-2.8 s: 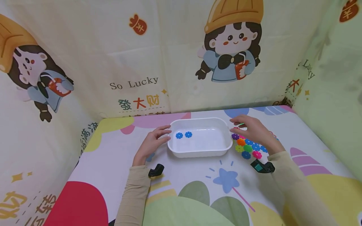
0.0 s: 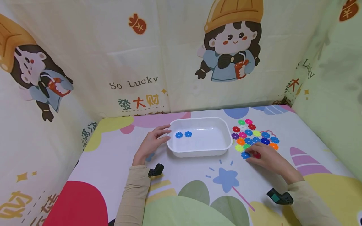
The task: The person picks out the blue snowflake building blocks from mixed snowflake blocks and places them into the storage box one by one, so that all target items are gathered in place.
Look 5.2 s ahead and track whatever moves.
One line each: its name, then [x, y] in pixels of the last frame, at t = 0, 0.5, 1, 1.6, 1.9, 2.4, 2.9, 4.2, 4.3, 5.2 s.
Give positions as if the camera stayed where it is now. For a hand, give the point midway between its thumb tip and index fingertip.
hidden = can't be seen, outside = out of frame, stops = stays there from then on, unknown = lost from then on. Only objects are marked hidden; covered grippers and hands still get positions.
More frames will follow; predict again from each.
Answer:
blue snowflake block: [245, 155] [245, 156] [244, 156] [244, 157] [244, 157] [244, 157] [243, 158] [244, 144] [242, 141] [209, 120]
right hand: [247, 159] [246, 160] [246, 160] [245, 160] [245, 160] [244, 160] [243, 161] [244, 147] [242, 143] [209, 122]

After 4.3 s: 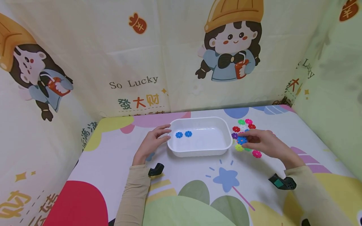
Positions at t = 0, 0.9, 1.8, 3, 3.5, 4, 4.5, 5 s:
blue snowflake block: [242, 141] [210, 120] [199, 127] [197, 133] stops
right hand: [242, 143] [209, 122] [197, 127] [195, 134] stops

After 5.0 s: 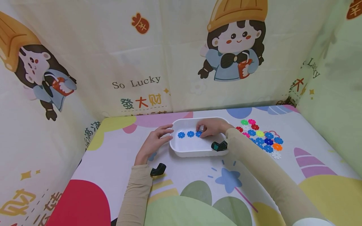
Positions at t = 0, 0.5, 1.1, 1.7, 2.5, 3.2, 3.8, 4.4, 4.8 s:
right hand: [198, 135] [198, 135] [200, 132] [208, 128] [237, 127] [258, 138] [268, 148] [269, 152] [270, 152]

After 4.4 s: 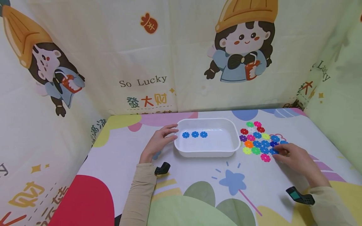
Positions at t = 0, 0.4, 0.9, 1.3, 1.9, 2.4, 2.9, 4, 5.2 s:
blue snowflake block: [273, 151] [274, 151] [273, 150] [275, 149] [274, 149] [274, 149] [274, 149] [274, 150] [257, 135]
right hand: [275, 155] [276, 155] [276, 154] [278, 153] [276, 153] [277, 152] [276, 153] [273, 155] [257, 139]

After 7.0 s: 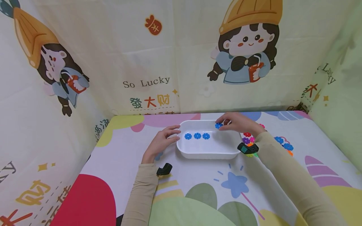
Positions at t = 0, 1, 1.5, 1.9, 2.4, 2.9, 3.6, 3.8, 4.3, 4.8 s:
blue snowflake block: [219, 126] [214, 129] [212, 132] [212, 134] [213, 135] stops
right hand: [218, 127] [213, 131] [212, 133] [212, 135] [212, 136] stops

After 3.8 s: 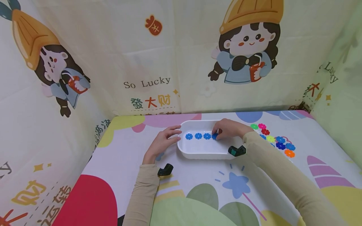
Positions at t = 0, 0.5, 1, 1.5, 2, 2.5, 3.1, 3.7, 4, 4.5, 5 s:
right hand: [214, 138] [215, 138] [215, 138] [215, 138] [215, 137] [218, 133] [229, 128] [251, 133] [264, 137] [277, 144] [276, 148]

